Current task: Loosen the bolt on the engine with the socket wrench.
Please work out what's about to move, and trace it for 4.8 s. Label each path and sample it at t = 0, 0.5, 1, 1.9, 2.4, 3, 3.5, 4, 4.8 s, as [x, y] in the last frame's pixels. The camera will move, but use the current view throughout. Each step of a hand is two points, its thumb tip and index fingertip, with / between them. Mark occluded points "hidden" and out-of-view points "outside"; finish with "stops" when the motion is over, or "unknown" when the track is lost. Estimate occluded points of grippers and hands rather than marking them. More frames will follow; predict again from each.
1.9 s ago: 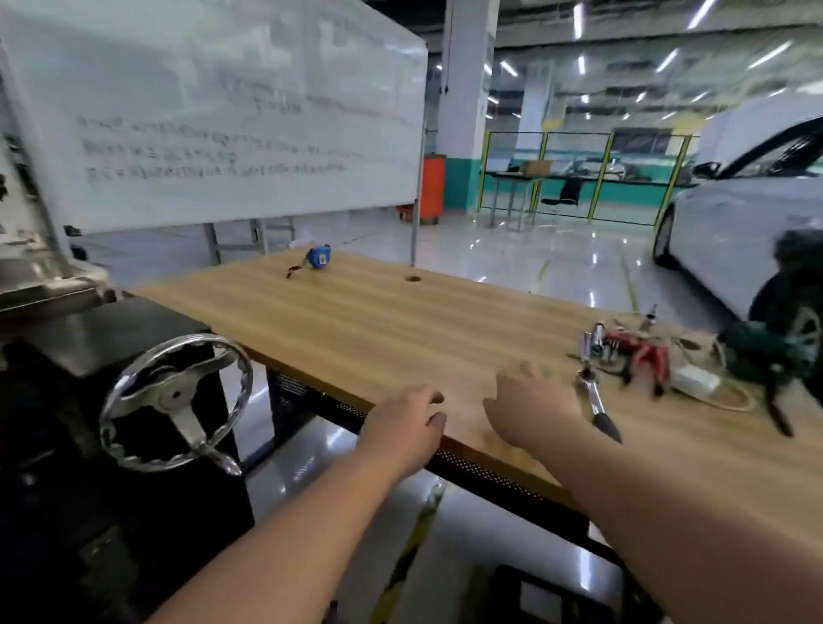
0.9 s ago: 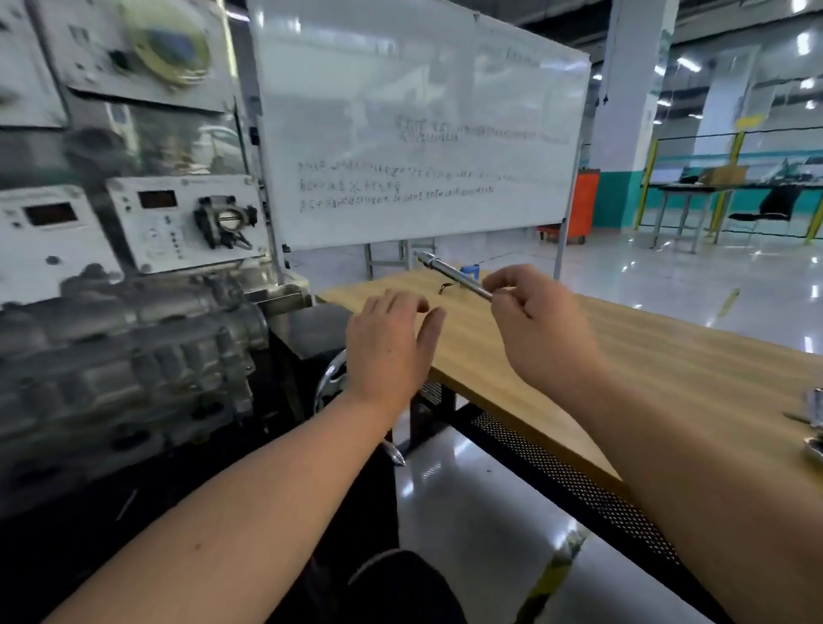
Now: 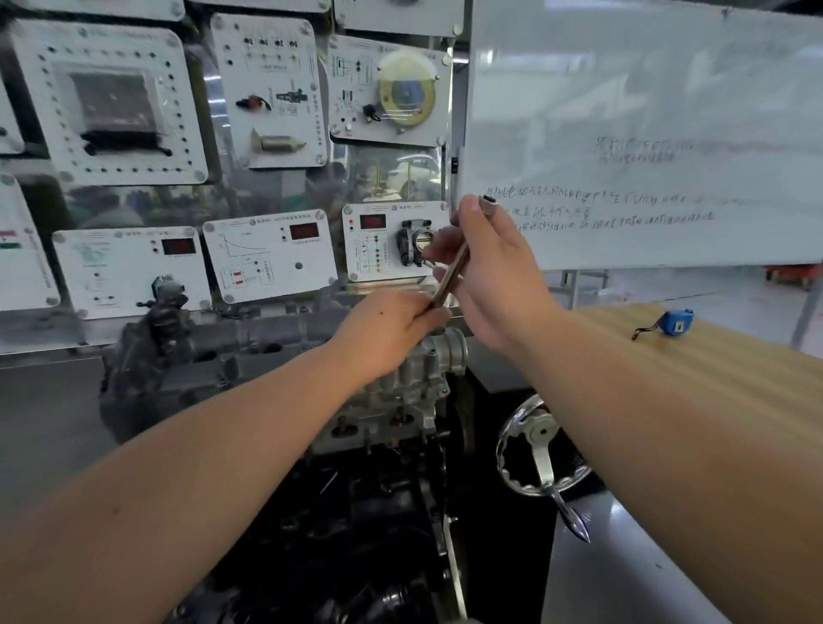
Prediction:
long chrome socket wrench: [455, 268] [449, 257] [410, 233] [396, 233] [415, 231] [409, 233] stops
left hand: [444, 308]/[424, 338] [445, 303]/[426, 329] [405, 275]/[391, 300] [393, 273]/[380, 290] [411, 270]/[399, 287] [406, 270]/[398, 282] [409, 272]/[408, 285] [407, 270]/[407, 279] [410, 271]/[407, 275]
right hand: [462, 203]/[450, 228] [455, 190]/[453, 229] [415, 166]/[410, 199] [394, 171]/[388, 198] [417, 163]/[413, 194] [410, 178]/[406, 206] [400, 180]/[403, 205] [391, 200]/[391, 207] [399, 192]/[380, 208]

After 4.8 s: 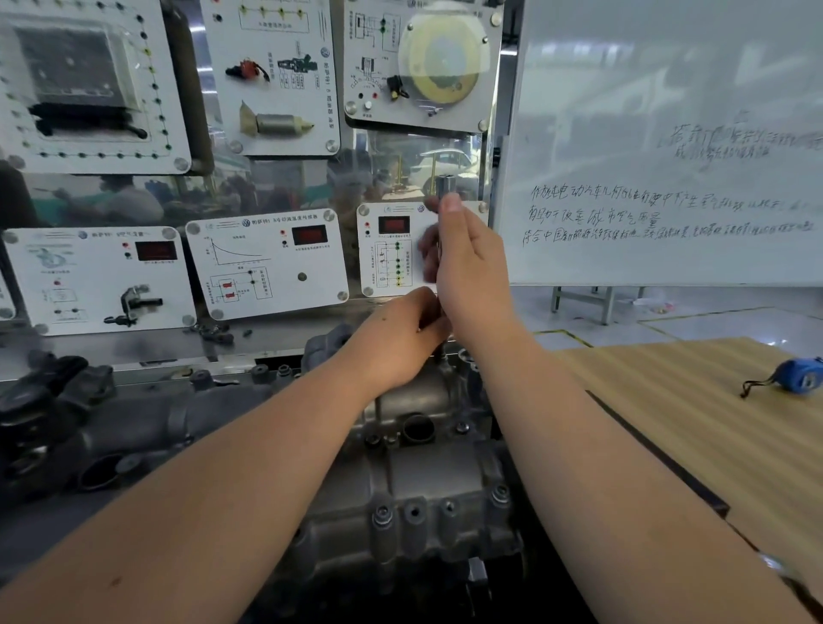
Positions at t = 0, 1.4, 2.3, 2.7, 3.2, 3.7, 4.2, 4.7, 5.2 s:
left hand: [453, 314]/[446, 319] [449, 307]/[443, 314] [449, 309]/[448, 317] [445, 306]/[451, 319] [451, 307]/[451, 302] stops
right hand: [445, 191]/[411, 217] [429, 230]/[437, 231] [430, 231]/[443, 239] [437, 233]/[439, 248] [435, 228]/[433, 231] [435, 226]/[422, 250] [439, 229]/[426, 246] [436, 231]/[436, 228] [425, 233]/[423, 260]

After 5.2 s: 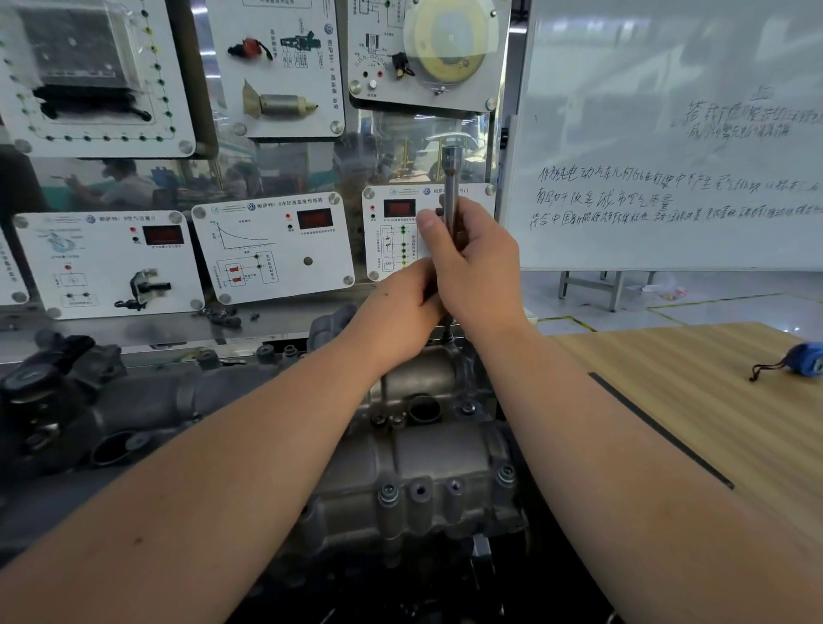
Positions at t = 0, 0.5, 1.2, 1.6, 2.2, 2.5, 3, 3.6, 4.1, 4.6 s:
right hand: [431, 210]/[428, 237] [441, 212]/[430, 237] [446, 207]/[429, 223] [444, 210]/[432, 220] [448, 205]/[437, 211] [452, 206]/[436, 223] [450, 206]/[430, 222] [446, 202]/[430, 224] [443, 203]/[430, 220] [440, 203]/[429, 216]

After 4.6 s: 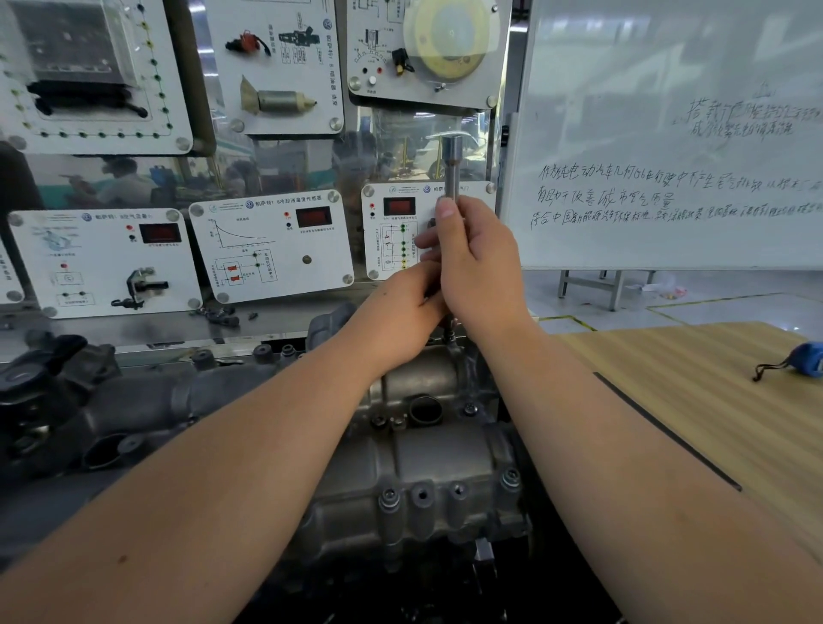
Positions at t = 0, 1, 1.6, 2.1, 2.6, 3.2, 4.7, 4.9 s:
right hand: [442, 199]/[431, 212] [448, 197]/[434, 211] [444, 199]/[447, 199] [443, 202]/[437, 212] [445, 201]/[434, 219] [452, 199]/[430, 214] [444, 199]/[427, 216] [442, 202]/[440, 209]

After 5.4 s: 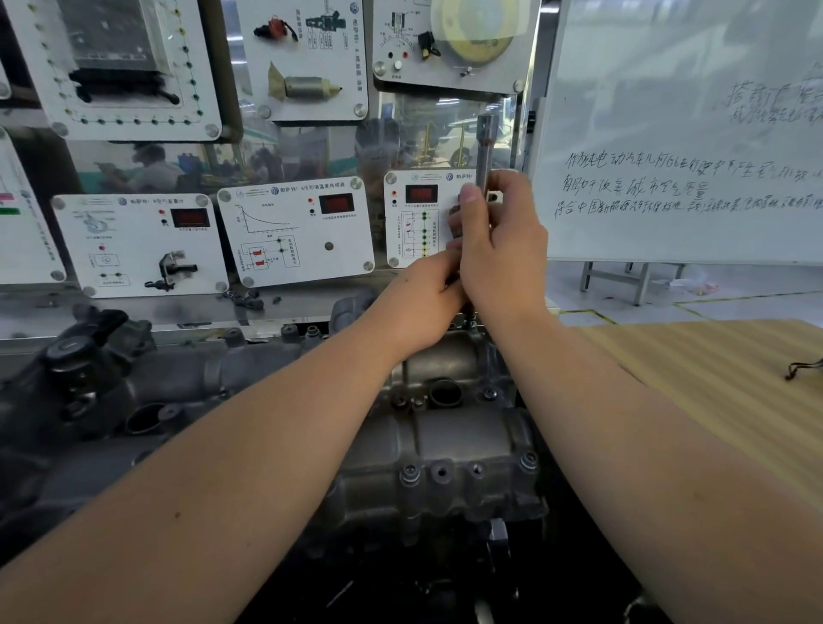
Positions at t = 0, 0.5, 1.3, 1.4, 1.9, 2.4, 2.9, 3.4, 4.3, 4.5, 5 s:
right hand: [469, 186]/[474, 185] [469, 189]/[460, 206] [461, 192]/[445, 225] [463, 191]/[444, 219] [467, 183]/[446, 211] [475, 187]/[453, 204] [478, 181]/[457, 195] [485, 176]/[458, 203] [483, 178]/[459, 198] [463, 185]/[465, 186] [466, 185]/[467, 187]

